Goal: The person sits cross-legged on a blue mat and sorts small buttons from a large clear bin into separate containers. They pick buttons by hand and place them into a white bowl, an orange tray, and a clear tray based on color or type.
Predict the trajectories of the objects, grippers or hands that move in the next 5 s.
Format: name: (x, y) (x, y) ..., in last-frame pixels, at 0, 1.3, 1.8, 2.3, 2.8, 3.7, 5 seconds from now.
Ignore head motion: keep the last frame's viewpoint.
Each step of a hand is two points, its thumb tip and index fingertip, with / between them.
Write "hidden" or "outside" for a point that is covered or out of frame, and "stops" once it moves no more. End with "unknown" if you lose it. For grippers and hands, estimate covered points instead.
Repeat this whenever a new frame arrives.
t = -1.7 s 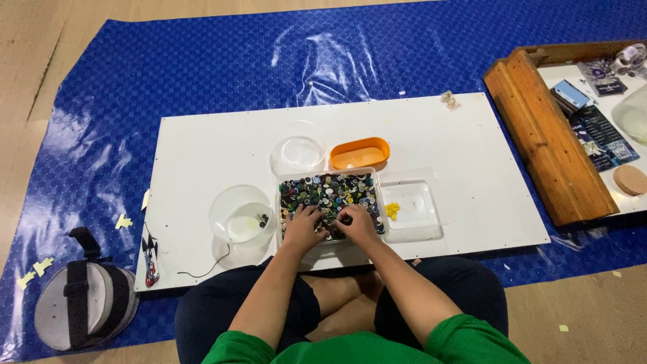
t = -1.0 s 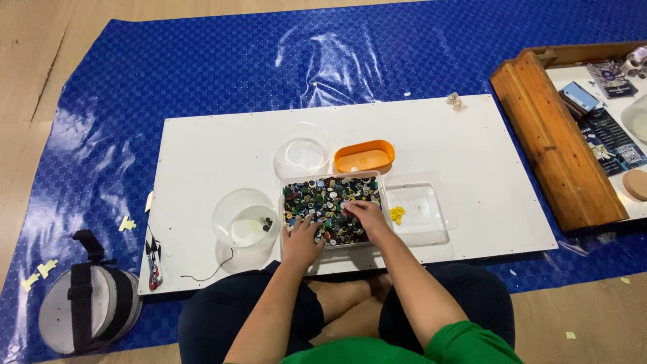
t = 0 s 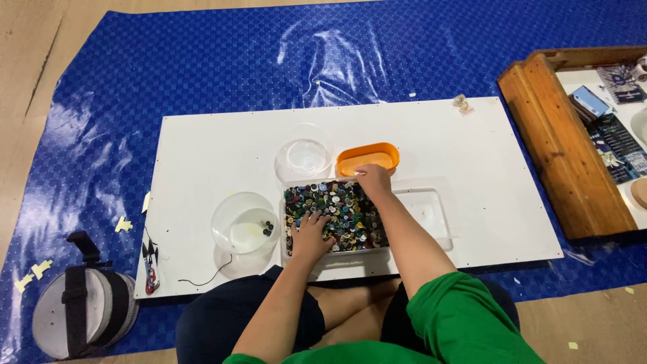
left hand: (334, 239)/(330, 218) (334, 238)/(331, 218) (319, 229)/(324, 221) (326, 240)/(315, 214) (313, 233)/(318, 225) (306, 226)/(314, 216) (316, 228)/(318, 223)
right hand: (359, 174)/(356, 169) (367, 181)/(365, 171) (367, 218)/(363, 208) (342, 234)/(339, 214) (357, 217)/(352, 203) (366, 214)/(361, 210) (361, 207)/(364, 206)

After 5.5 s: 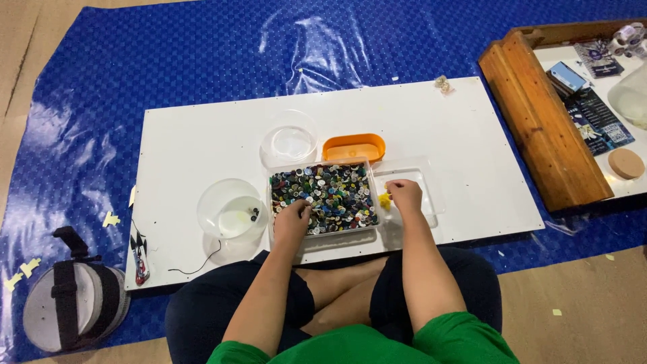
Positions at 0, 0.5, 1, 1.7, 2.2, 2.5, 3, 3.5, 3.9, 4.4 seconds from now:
black button: hidden hidden hidden (302, 211) (270, 203) (247, 197) (252, 203) (254, 204) stops
left hand: (309, 209)/(311, 206) (302, 211)/(308, 203) (317, 218)/(317, 210) (308, 210)/(306, 210) (296, 205)/(292, 202) (255, 197)/(251, 195) (261, 208)/(257, 203) (259, 202)/(260, 200) (283, 195)/(288, 192) (315, 218)/(304, 197)
right hand: (389, 187)/(386, 185) (386, 194)/(385, 187) (337, 212)/(327, 205) (334, 216)/(330, 208) (334, 215)/(329, 209) (334, 215)/(331, 208) (333, 213)/(330, 207) (333, 211)/(332, 204) (337, 207)/(343, 190) (338, 210)/(345, 181)

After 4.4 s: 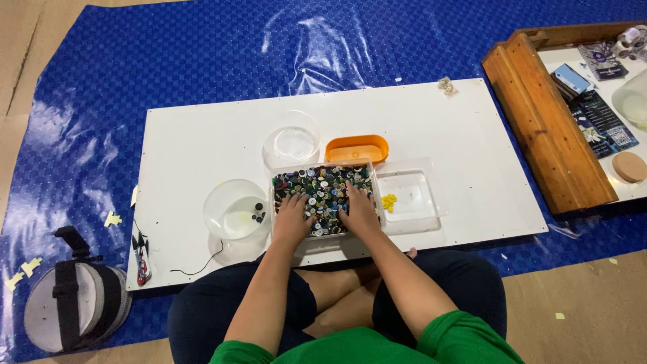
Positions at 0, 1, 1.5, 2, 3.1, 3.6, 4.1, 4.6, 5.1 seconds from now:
round white button: hidden hidden (338, 205) (353, 192) hidden (342, 156) stops
left hand: (316, 219)/(305, 197) (320, 213)/(319, 210) (326, 222)/(317, 200) (320, 222)/(314, 204) (317, 223)/(315, 210) (315, 221)/(316, 211) (319, 217)/(316, 202) (323, 222)/(316, 204) (317, 223)/(317, 213)
right hand: (339, 210)/(346, 182) (323, 215)/(321, 205) (335, 206)/(335, 203) (347, 194)/(348, 194) (344, 168)/(347, 154) (353, 176)/(347, 170) (335, 209)/(343, 189) (325, 219)/(327, 199) (328, 219)/(329, 202)

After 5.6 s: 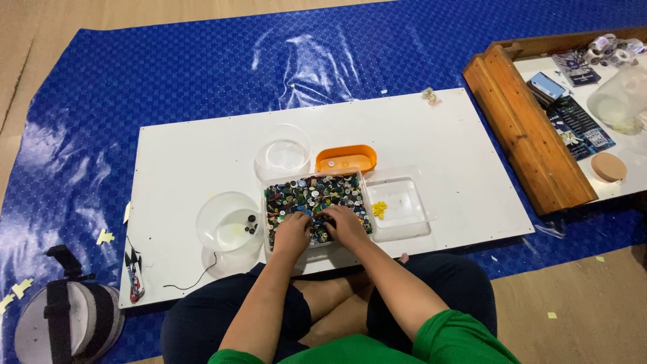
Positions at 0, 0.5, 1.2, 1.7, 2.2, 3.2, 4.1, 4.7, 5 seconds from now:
small pale button: hidden hidden hidden hidden hidden hidden (317, 218) (340, 187) (347, 175)
left hand: (308, 229)/(309, 223) (307, 228)/(309, 223) (304, 219)/(306, 211) (318, 228)/(301, 213) (306, 226)/(307, 219) (308, 226)/(309, 219) (313, 227)/(309, 221) (311, 227)/(309, 227) (314, 228)/(313, 228)
right hand: (324, 224)/(321, 212) (325, 225)/(321, 214) (336, 203)/(335, 198) (321, 227)/(323, 205) (329, 224)/(321, 214) (317, 227)/(315, 220) (318, 220)/(318, 219) (337, 193)/(337, 188) (347, 176)/(347, 174)

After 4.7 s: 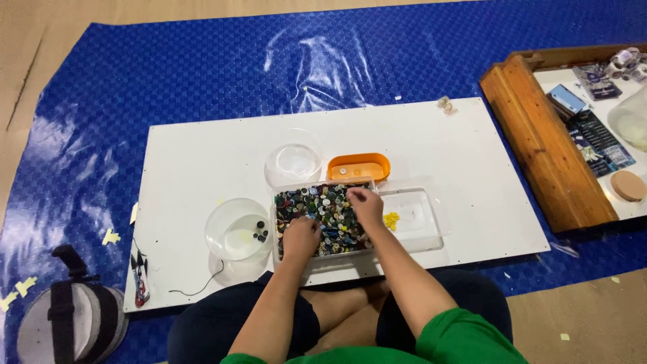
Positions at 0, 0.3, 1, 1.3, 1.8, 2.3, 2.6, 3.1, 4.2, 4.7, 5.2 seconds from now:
small pale button: (350, 191) (357, 179) (357, 176) hidden hidden hidden hidden hidden hidden hidden hidden
left hand: (318, 230)/(316, 230) (322, 232)/(320, 232) (324, 241)/(320, 227) (319, 236)/(321, 228) (326, 232)/(325, 220) (326, 236)/(326, 225) (335, 245)/(334, 230) (332, 241)/(330, 228) (309, 230)/(311, 226) (308, 231)/(309, 230) (318, 237)/(315, 227)
right hand: (346, 197)/(347, 192) (357, 181)/(357, 178) (357, 177)/(357, 176) (361, 176)/(359, 174) (354, 212)/(349, 203) (347, 231)/(345, 215) (346, 219)/(344, 212) (344, 215)/(343, 214) (331, 232)/(329, 215) (336, 227)/(337, 224) (334, 226)/(340, 210)

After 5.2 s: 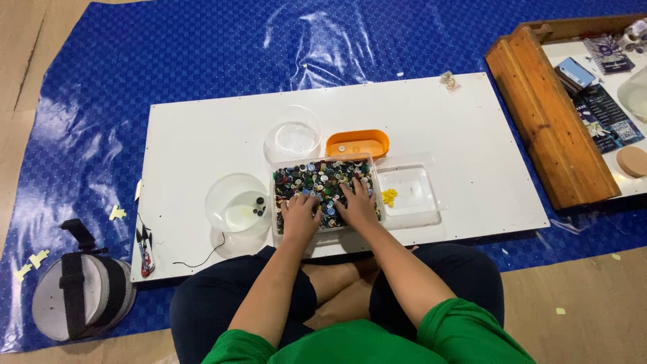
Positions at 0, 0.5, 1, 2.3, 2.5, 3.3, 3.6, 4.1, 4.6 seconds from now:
left hand: (320, 212)/(318, 201) (320, 211)/(310, 197) (305, 214)/(306, 203) (317, 210)/(323, 206) (324, 214)/(330, 208) (256, 205)/(258, 210) (263, 207)/(262, 213) (269, 195)/(269, 190) (325, 222)/(309, 195)
right hand: (336, 201)/(342, 186) (333, 203)/(336, 188) (339, 208)/(336, 199) (335, 209)/(333, 201) (335, 209)/(333, 200) (334, 209)/(333, 200) (334, 208)/(332, 200) (334, 209)/(334, 194) (329, 210)/(340, 187)

